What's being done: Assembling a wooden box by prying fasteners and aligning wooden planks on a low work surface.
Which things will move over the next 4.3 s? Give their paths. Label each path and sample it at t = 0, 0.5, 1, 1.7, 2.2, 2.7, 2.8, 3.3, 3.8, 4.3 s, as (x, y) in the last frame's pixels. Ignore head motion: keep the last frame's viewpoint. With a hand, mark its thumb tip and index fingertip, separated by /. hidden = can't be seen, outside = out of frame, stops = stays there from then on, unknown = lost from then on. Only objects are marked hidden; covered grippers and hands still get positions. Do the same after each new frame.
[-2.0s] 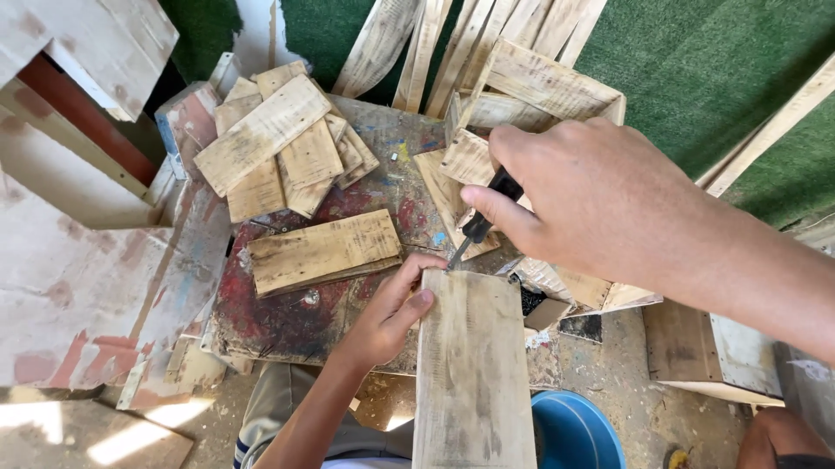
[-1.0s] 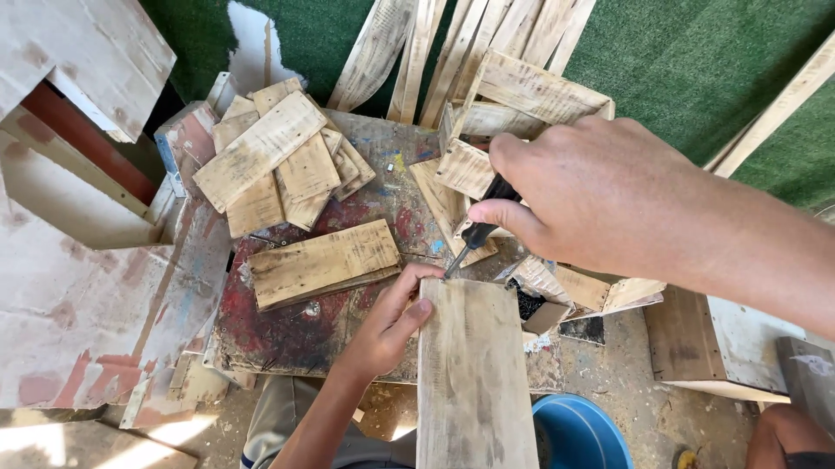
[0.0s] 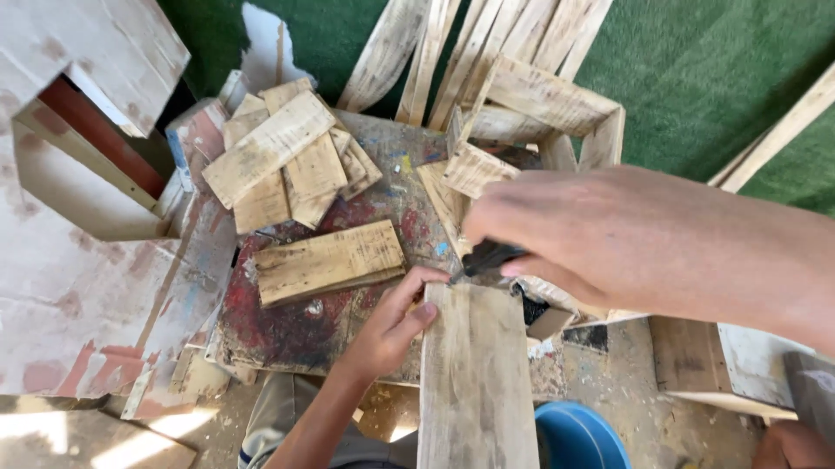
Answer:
black-handled screwdriver: (483, 258) (473, 253) (473, 246) (474, 260) (473, 251) (493, 244) (500, 248) (491, 251) (484, 239) (470, 264)
right hand: (522, 263)/(504, 238) (488, 257)/(494, 220) (473, 239)/(482, 220) (497, 265)/(495, 235) (463, 252)/(502, 228) (476, 206)/(500, 205) (496, 218)/(522, 199) (484, 246)/(517, 229) (464, 224)/(507, 199) (542, 216)/(501, 218)

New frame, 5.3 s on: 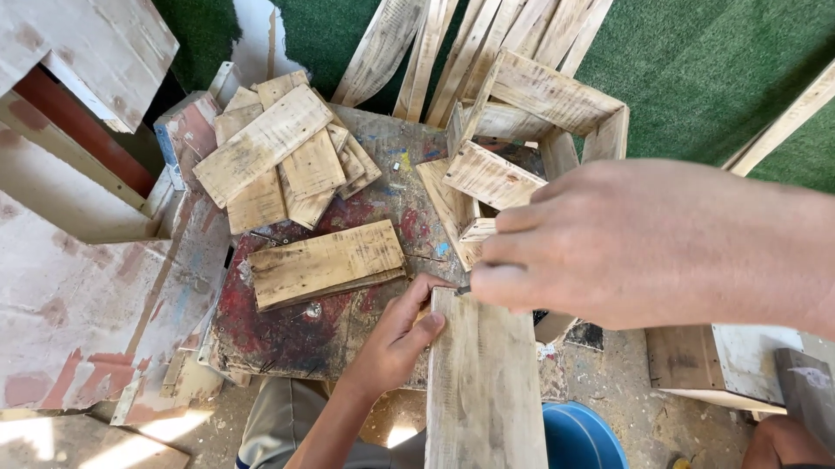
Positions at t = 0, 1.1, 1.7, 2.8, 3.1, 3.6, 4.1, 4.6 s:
black-handled screwdriver: (465, 289) (504, 230) (528, 242) (500, 231) (513, 259) (491, 224) (501, 243) (501, 241)
left hand: (440, 320)/(458, 294) (436, 327)/(454, 300) (432, 327)/(452, 301) (432, 320)/(449, 303) (431, 319)/(449, 298) (435, 322)/(450, 303) (436, 320)/(448, 308) (434, 315)/(452, 294)
right hand: (555, 280)/(545, 281) (479, 191)/(516, 229) (544, 203)/(559, 227) (497, 184)/(518, 234) (548, 201)/(519, 237) (480, 164)/(514, 229) (519, 192)/(515, 228) (545, 141)/(523, 209)

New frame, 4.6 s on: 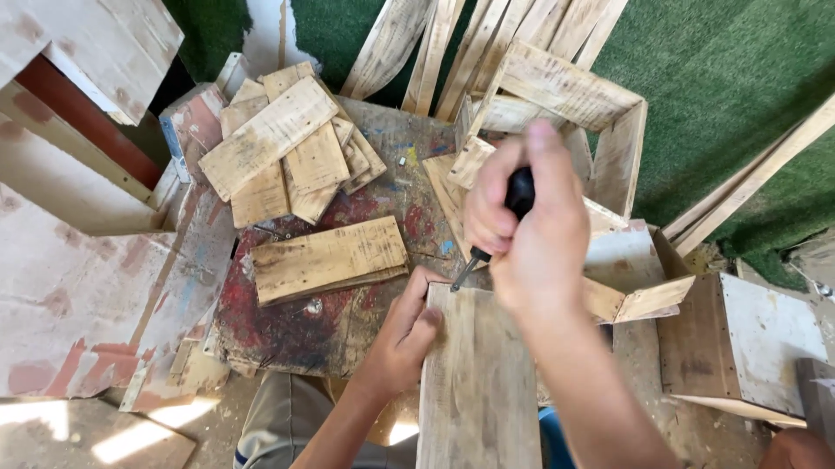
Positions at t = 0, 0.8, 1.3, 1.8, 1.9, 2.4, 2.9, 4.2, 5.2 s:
black-handled screwdriver: (493, 234) (513, 233) (484, 210) (506, 232) (500, 231) (478, 225) (490, 254) (488, 249) (486, 248)
L-shaped joined wooden planks: (478, 380) (475, 370) (473, 377) (461, 376) (473, 365) (476, 370) (479, 368) (475, 380) (481, 389)
left hand: (432, 309)/(451, 287) (432, 309)/(450, 286) (428, 316)/(445, 298) (418, 307)/(433, 291) (430, 304)/(443, 294) (431, 306)/(448, 290) (432, 304)/(452, 287) (431, 310)/(451, 290) (433, 313)/(453, 295)
right hand: (540, 126)/(517, 200) (553, 160)/(521, 218) (467, 129)/(505, 210) (531, 145)/(529, 210) (515, 155)/(522, 219) (487, 204)/(486, 190) (522, 249)/(547, 230) (502, 254)/(535, 228) (526, 245)/(521, 203)

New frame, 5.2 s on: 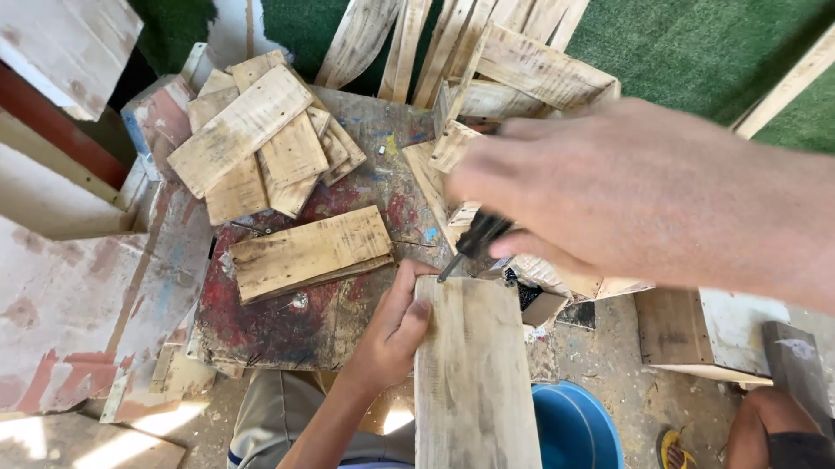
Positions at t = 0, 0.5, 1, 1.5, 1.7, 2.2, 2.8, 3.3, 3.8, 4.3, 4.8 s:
black-handled screwdriver: (476, 236) (489, 238) (446, 266) (460, 258) (478, 244) (454, 268) (490, 246) (450, 266) (469, 252) (484, 238) (462, 257)
right hand: (516, 231)/(509, 190) (502, 229)/(533, 235) (521, 220)/(503, 229) (561, 231)/(509, 219) (534, 234)/(531, 226) (522, 254)/(532, 255) (504, 258)/(542, 250) (514, 241)/(519, 247) (568, 182)/(564, 184) (501, 249)/(530, 235) (515, 232)/(507, 223)

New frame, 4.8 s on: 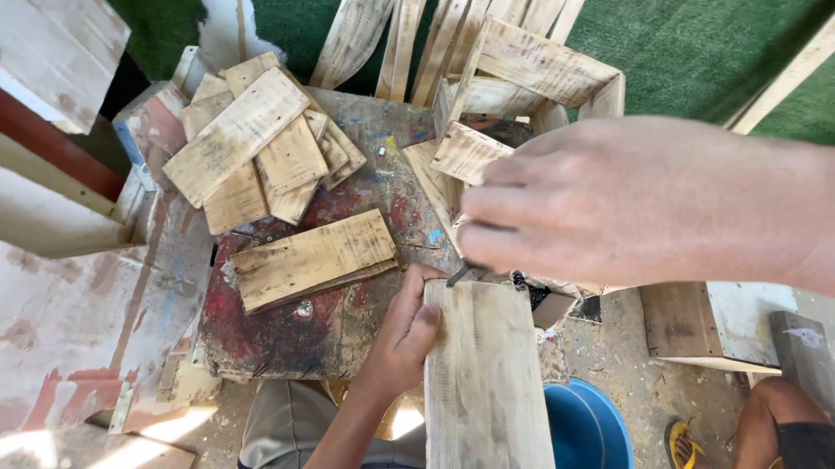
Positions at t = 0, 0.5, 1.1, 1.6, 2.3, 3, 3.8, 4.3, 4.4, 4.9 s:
black-handled screwdriver: (467, 268) (489, 248) (490, 238) (490, 256) (497, 244) (469, 230) (479, 263) (490, 231) (506, 243) (486, 243)
L-shaped joined wooden planks: (484, 378) (481, 376) (482, 385) (485, 401) (481, 386) (480, 385) (476, 392) (475, 383) stops
left hand: (432, 309)/(449, 289) (431, 314)/(450, 289) (430, 316)/(451, 293) (431, 321)/(450, 298) (431, 319)/(454, 292) (432, 315)/(449, 291) (428, 325)/(444, 268) (425, 316)/(442, 292) (427, 315)/(443, 292) (428, 321)/(442, 286)
right hand: (521, 240)/(513, 232) (518, 269)/(517, 223) (502, 234)/(502, 234) (460, 228)/(432, 241) (492, 201)/(502, 273) (446, 187)/(482, 239) (462, 227)/(465, 270) (497, 163)/(508, 238) (536, 167)/(517, 236) (470, 207)/(476, 261)

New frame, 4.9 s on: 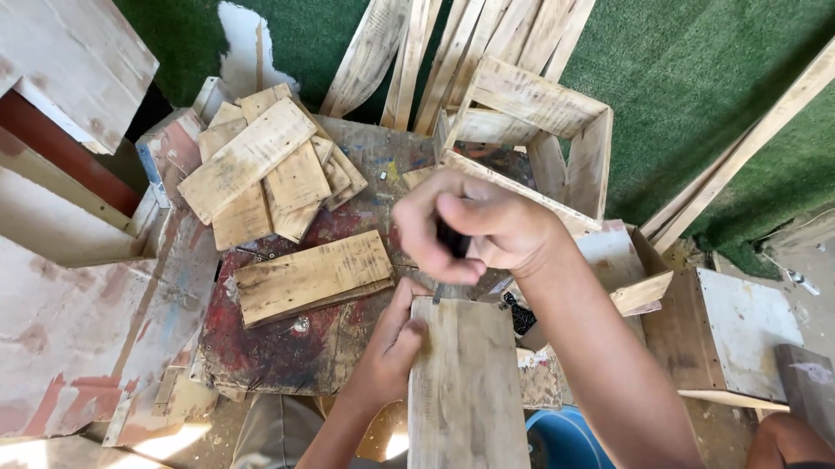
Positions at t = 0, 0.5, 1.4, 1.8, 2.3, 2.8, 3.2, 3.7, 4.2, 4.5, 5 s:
black-handled screwdriver: (451, 242) (436, 257) (465, 223) (450, 236) (477, 272) (575, 260) (830, 320) (761, 334) (674, 282) (608, 283) (574, 345)
L-shaped joined wooden planks: (465, 387) (461, 386) (460, 382) (458, 384) (457, 384) (467, 386) (365, 326) (366, 329) (373, 378) (371, 391) (393, 404)
left hand: (418, 327)/(432, 295) (413, 327)/(425, 274) (415, 328)/(430, 303) (416, 327)/(432, 304) (414, 322)/(429, 289) (439, 395)/(447, 361) (338, 265)/(366, 264) (316, 277)/(348, 264) (366, 340)/(374, 312) (342, 373)/(346, 340) (366, 399)/(350, 359)
right hand: (435, 210)/(445, 259) (393, 227)/(447, 264) (448, 173)/(480, 231) (450, 178)/(450, 239) (512, 214)/(476, 269) (655, 172)/(629, 236) outside outside (645, 284)/(634, 253) (612, 287)/(612, 262) (573, 368)/(571, 332)

